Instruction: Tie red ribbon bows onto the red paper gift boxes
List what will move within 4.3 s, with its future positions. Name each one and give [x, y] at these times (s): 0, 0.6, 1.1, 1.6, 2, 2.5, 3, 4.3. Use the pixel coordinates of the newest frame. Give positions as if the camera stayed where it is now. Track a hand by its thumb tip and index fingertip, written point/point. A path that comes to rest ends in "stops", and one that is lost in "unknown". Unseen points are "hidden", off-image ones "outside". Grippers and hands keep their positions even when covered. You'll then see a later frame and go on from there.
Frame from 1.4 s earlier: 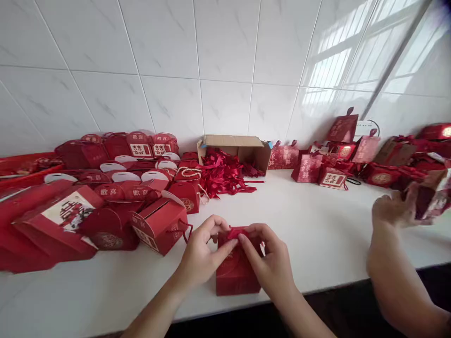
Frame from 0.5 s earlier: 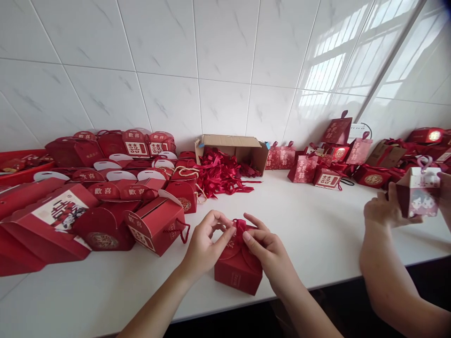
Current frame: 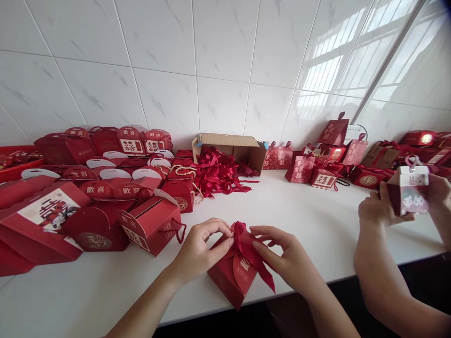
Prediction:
left hand: [232, 238]/[232, 242] [229, 247]/[235, 251] [220, 238]/[227, 246] [232, 255]/[232, 258] [233, 240]/[228, 250] [217, 240]/[220, 250] [242, 239]/[220, 248] [242, 250]/[228, 250]
right hand: [254, 242]/[248, 231] [243, 240]/[236, 243] [252, 261]/[230, 263] [250, 259]/[232, 268] [249, 263]/[231, 271] [253, 246]/[237, 241] [253, 245]/[242, 241] [254, 239]/[253, 245]

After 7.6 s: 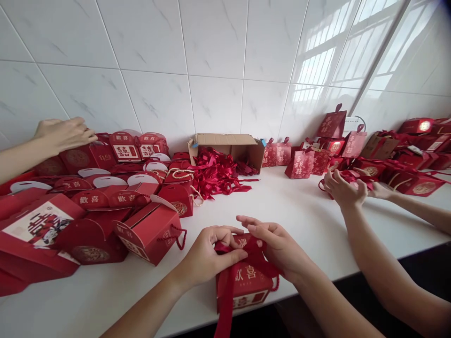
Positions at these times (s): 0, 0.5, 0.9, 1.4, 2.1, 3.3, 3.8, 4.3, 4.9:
red gift box with ribbon bow: [242, 276] [242, 273] [240, 269] [240, 272] [298, 180] stops
left hand: [246, 251]/[222, 253] [245, 253]/[218, 249] [245, 251]/[217, 246] [245, 256]/[217, 247] [235, 230]/[235, 247] [223, 192]/[230, 195] [225, 191]/[231, 193] unknown
right hand: [250, 225]/[260, 245] [255, 232]/[267, 250] [261, 232]/[261, 246] [256, 227]/[262, 245] [272, 234]/[260, 221] unknown

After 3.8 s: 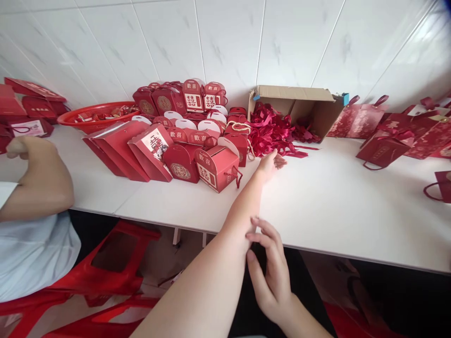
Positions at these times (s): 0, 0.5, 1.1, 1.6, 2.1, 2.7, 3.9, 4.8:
right hand: [257, 258]/[248, 242] [256, 264]/[246, 249] [258, 267]/[255, 244] [257, 266]/[256, 240] [256, 267]/[256, 244] [265, 273]/[243, 249] [252, 282]/[244, 273] [238, 214]/[241, 220]

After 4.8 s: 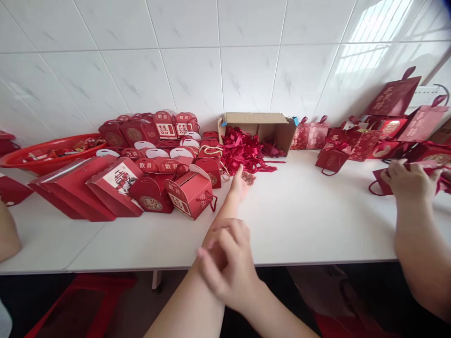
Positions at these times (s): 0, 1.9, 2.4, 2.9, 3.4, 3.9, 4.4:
dark red strap with flower-shaped end: hidden hidden [264, 149] [250, 113] [240, 130] [241, 130] [242, 144]
right hand: [206, 247]/[210, 253] [261, 150]/[261, 150] [262, 145]/[261, 149] [260, 117]/[261, 115] [249, 121]/[248, 132] [248, 134]/[246, 127] [252, 150]/[245, 138]

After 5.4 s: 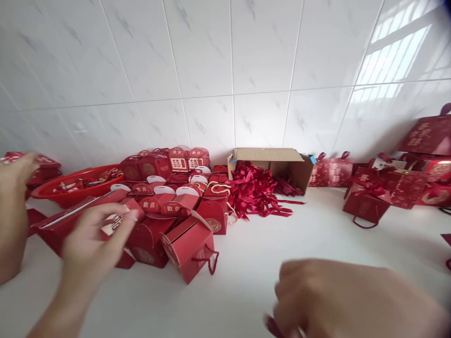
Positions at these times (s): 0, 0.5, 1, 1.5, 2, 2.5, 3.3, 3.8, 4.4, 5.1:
flat red gift box with cartoon couple print: [116, 228] [142, 216] [207, 187] [275, 198] [272, 199] [275, 197] [294, 189] [290, 202] [287, 207] [283, 206]
dark red strap with flower-shaped end: [272, 326] [302, 311] [350, 286] [281, 240] [274, 231] [280, 223] [294, 201] [262, 176] [254, 232] [260, 224]

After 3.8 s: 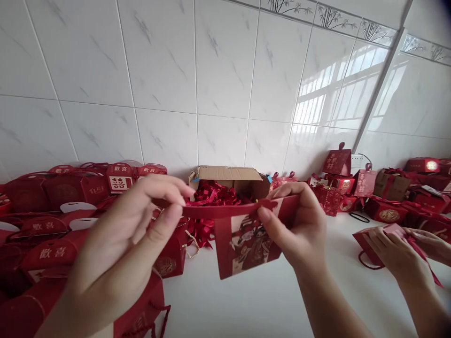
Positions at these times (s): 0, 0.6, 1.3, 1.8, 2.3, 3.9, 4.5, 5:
flat red gift box with cartoon couple print: [252, 237] [249, 248] [245, 248] [247, 238] [254, 228] [250, 242] [246, 231] [241, 220]
dark red strap with flower-shaped end: [222, 210] [210, 296] [219, 278] [233, 297] [235, 289] [224, 248] [227, 241] [232, 238]
left hand: [178, 210]/[182, 213] [202, 252]/[226, 239] [226, 255]/[248, 246] [232, 291]/[250, 264] [238, 261]/[262, 264] [233, 254]/[235, 199] [230, 248]/[245, 212] [216, 234]/[242, 203]
right hand: [258, 213]/[278, 203] [242, 285]/[266, 266] [246, 271]/[267, 259] [260, 262]/[282, 259] [263, 250]/[286, 261] [256, 245]/[266, 245] [250, 243]/[262, 242] [251, 223]/[244, 220]

